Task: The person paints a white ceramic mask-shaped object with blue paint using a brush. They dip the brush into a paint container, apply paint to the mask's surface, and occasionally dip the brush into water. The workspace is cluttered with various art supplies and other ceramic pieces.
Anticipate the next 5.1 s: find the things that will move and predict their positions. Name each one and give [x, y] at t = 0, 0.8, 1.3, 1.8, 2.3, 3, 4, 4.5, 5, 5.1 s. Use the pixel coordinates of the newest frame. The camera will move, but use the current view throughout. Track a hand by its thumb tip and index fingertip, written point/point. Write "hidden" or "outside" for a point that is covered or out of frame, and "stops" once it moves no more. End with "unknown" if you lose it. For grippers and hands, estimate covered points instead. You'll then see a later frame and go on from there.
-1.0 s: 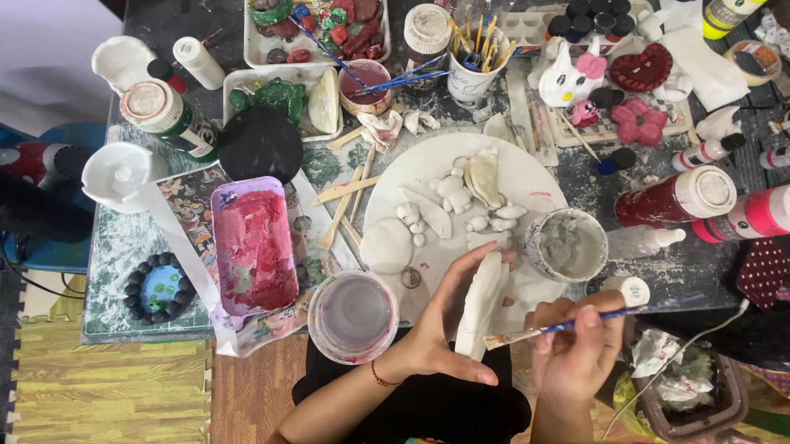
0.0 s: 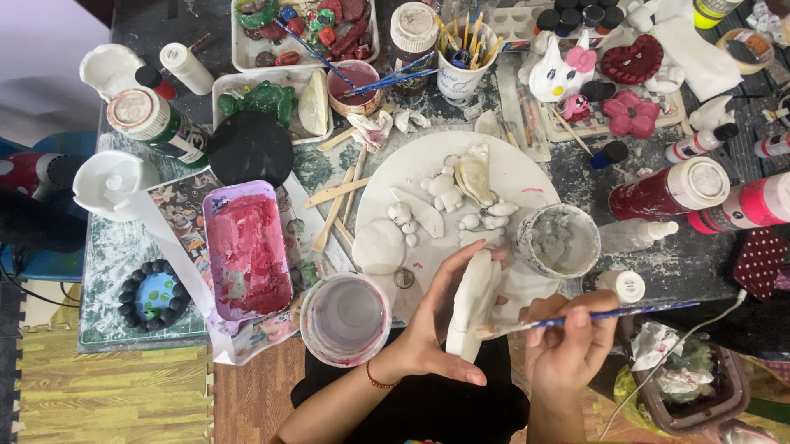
blue-handled paintbrush: [585, 317] [584, 311] [677, 328] [653, 290] [640, 265] [643, 268] [640, 240] [660, 255] [649, 328] [641, 346]
right hand: [577, 305]/[570, 313] [570, 302]/[567, 307] [642, 300]/[639, 305] [601, 255]/[615, 260] [604, 251]/[619, 251] [602, 250]/[612, 251] [596, 229]/[597, 232] [667, 250]/[651, 256] [648, 326]/[627, 326] [623, 350]/[607, 333]

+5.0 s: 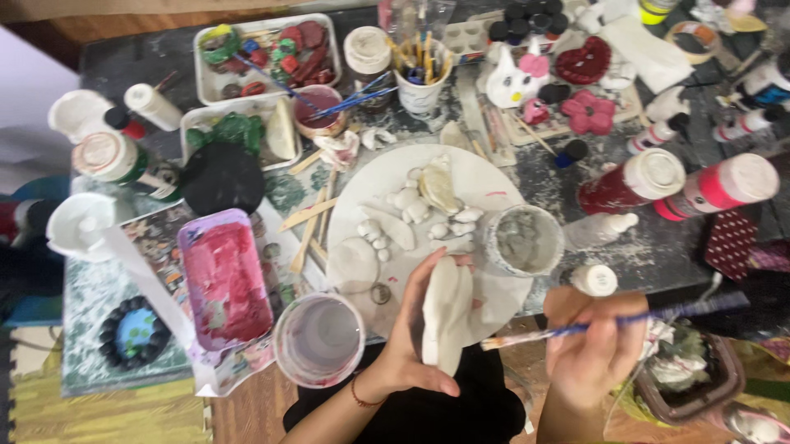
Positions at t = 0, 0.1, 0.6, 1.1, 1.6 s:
blue-handled paintbrush: [611, 322] [602, 340] [555, 305] [568, 327] [567, 318]
left hand: [455, 394]/[441, 249] [456, 396]/[441, 251] [455, 398]/[442, 254] [455, 396]/[443, 251] [441, 385]/[443, 252]
right hand: [608, 319]/[591, 322] [584, 345]/[571, 330] [542, 302]/[536, 303] [551, 319]/[544, 319] [555, 313]/[544, 311]

